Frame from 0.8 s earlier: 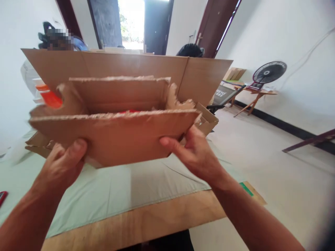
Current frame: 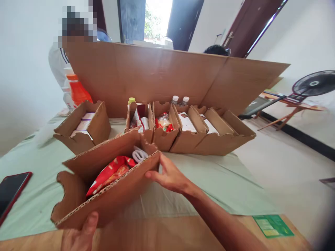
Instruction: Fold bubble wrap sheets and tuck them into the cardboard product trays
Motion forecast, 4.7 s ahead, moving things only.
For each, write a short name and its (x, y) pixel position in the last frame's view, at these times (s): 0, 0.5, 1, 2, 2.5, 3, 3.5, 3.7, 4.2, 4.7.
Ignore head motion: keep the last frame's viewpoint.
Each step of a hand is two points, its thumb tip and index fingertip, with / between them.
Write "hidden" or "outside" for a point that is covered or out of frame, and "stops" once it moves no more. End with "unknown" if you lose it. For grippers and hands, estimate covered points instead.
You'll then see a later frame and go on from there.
folded bubble wrap wad: (139, 155) (108, 148) (109, 139) (113, 118) stops
cardboard tray with red snack bags: (109, 181) (84, 177) (98, 156) (108, 128) stops
cardboard tray with white and purple packs: (85, 128) (85, 128) (85, 128) (85, 128) (85, 128) (59, 157) (71, 186) (111, 169) (157, 157) (145, 162)
rectangular bubble wrap sheet: hidden hidden hidden hidden hidden hidden (38, 132) (38, 132) (53, 128) (57, 175)
right hand: (144, 173)/(143, 148) (121, 156)/(122, 133) (125, 154)/(121, 141) (130, 161)/(126, 161) (130, 161)/(126, 161) (130, 160)/(126, 160) (123, 182)/(120, 173) (148, 169)/(144, 161) (180, 172)/(178, 173) (175, 176)/(174, 176)

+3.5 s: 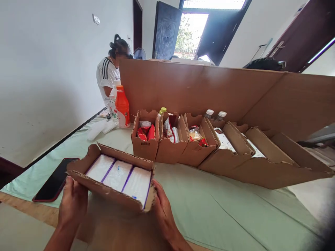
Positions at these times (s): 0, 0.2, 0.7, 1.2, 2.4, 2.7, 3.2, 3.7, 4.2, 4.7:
cardboard tray with white and purple packs: (115, 180) (148, 173) (188, 172) (181, 175) stops
rectangular bubble wrap sheet: (96, 130) (96, 130) (101, 127) (106, 168) (194, 247) (191, 237) (181, 228) (185, 235) outside outside
right hand: (154, 189)/(149, 179) (180, 183)/(172, 173) (212, 195)/(207, 196) (206, 199)/(204, 197) (206, 233)/(204, 235) (207, 225)/(207, 211) (174, 248)/(177, 215) (200, 224)/(200, 213) outside/(211, 223) outside/(240, 241)

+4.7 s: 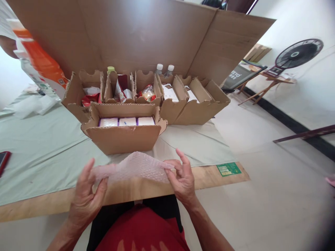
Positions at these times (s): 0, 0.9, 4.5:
rectangular bubble wrap sheet: (135, 167) (135, 179) (130, 122)
left hand: (106, 179)/(103, 162) (128, 200)/(133, 176) (107, 142)/(99, 130)
right hand: (167, 168)/(170, 155) (144, 195)/(139, 176) (152, 136)/(153, 124)

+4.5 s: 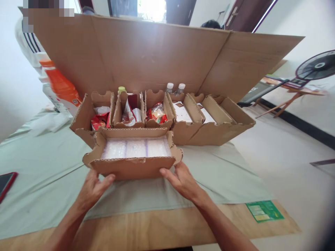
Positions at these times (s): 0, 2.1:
cardboard tray with white and purple packs: (134, 155) (62, 134)
rectangular bubble wrap sheet: (136, 148) (57, 126)
left hand: (109, 172)/(103, 154) (80, 153)/(30, 147)
right hand: (161, 169)/(162, 151) (92, 178)/(86, 175)

